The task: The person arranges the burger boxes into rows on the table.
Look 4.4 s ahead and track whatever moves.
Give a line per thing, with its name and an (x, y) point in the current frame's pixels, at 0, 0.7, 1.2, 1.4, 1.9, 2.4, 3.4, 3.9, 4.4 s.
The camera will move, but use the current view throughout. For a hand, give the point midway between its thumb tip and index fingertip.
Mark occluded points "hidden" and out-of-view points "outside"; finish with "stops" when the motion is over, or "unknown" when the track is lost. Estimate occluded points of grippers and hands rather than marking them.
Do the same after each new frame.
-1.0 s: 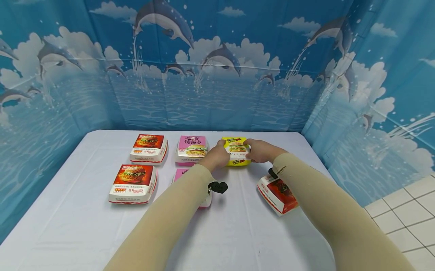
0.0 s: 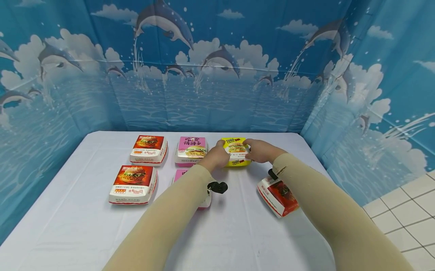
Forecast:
left hand: (232, 149) (231, 147) (239, 140) (248, 142) (266, 160) (282, 182) (282, 190) stops
right hand: (250, 151) (251, 150) (257, 145) (262, 144) (275, 156) (287, 173) (290, 183) stops

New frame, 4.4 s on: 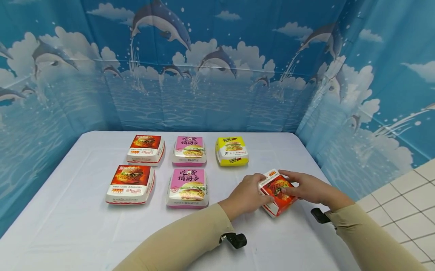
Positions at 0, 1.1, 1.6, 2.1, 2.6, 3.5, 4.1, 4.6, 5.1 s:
red and white burger box: (277, 193) (265, 181) (254, 183) (247, 187) stops
left hand: (276, 189) (265, 177) (255, 178) (248, 180) stops
right hand: (287, 183) (276, 173) (264, 173) (255, 178) (254, 178) (254, 179) (252, 180) (252, 182) (254, 185)

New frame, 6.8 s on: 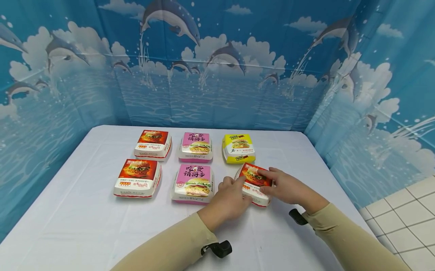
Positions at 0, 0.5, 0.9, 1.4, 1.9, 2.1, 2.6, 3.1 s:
left hand: (254, 187) (253, 184) (252, 181) (250, 178) stops

